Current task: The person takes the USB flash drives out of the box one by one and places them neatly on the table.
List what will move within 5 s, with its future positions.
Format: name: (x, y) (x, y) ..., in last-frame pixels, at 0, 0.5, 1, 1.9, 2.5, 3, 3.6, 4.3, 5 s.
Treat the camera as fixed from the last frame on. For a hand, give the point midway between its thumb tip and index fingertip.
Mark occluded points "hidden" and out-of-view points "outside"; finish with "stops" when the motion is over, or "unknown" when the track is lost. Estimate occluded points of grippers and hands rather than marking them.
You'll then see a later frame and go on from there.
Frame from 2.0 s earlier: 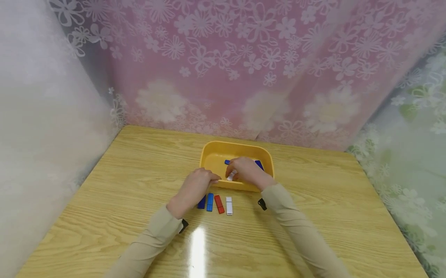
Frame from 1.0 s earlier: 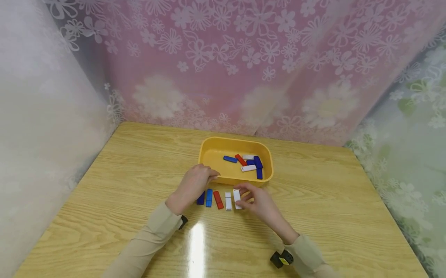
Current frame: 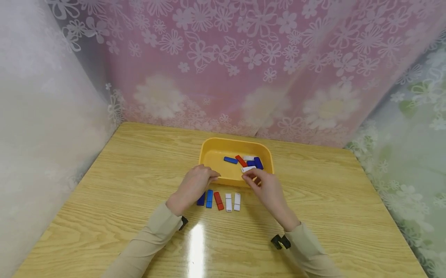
white USB flash drive: (248, 168) (247, 169) (247, 163) (246, 204) stops
red USB flash drive: (241, 161) (241, 161) (241, 161) (241, 161) (241, 161) (239, 156) (238, 163) (255, 192) (253, 202)
right hand: (247, 178) (249, 170) (249, 163) (252, 198) (252, 179) (242, 159) (242, 164) (258, 188) (258, 194)

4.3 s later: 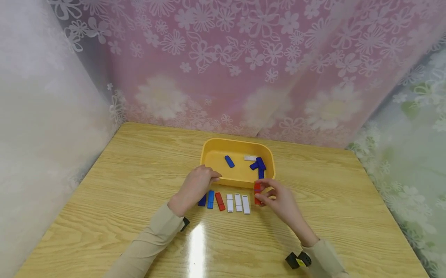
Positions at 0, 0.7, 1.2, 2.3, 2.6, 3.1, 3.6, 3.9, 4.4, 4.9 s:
red USB flash drive: (257, 193) (254, 203) stops
rounded blue USB flash drive: (229, 161) (229, 161) (229, 161) (238, 164) (259, 176) (264, 204) stops
right hand: (260, 189) (259, 194) (249, 166) (240, 162) (261, 172) (267, 201) (280, 181) (274, 161) (258, 162) (254, 163)

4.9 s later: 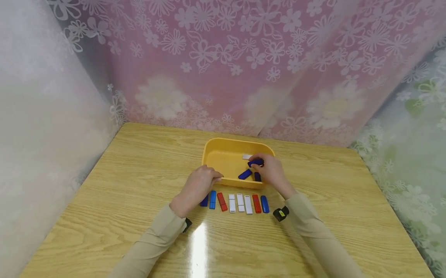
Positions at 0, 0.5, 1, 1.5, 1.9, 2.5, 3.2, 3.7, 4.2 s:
dark blue USB flash drive: (256, 162) (281, 174) (277, 202) stops
dark blue USB flash drive: (257, 177) (257, 177) (257, 177) (257, 177) (257, 177) (255, 174) (269, 169) (285, 202) (285, 205)
right hand: (255, 163) (282, 167) (278, 196) (284, 186) (271, 166) (257, 174) (270, 163) (287, 195) (290, 181)

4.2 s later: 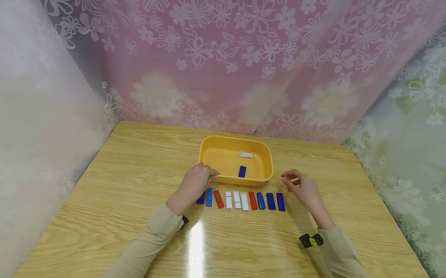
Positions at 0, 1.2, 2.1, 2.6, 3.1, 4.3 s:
dark blue USB flash drive: (242, 171) (241, 171) (277, 172) (290, 202) stops
right hand: (286, 177) (243, 171) (281, 167) (294, 198) (289, 169) (249, 162)

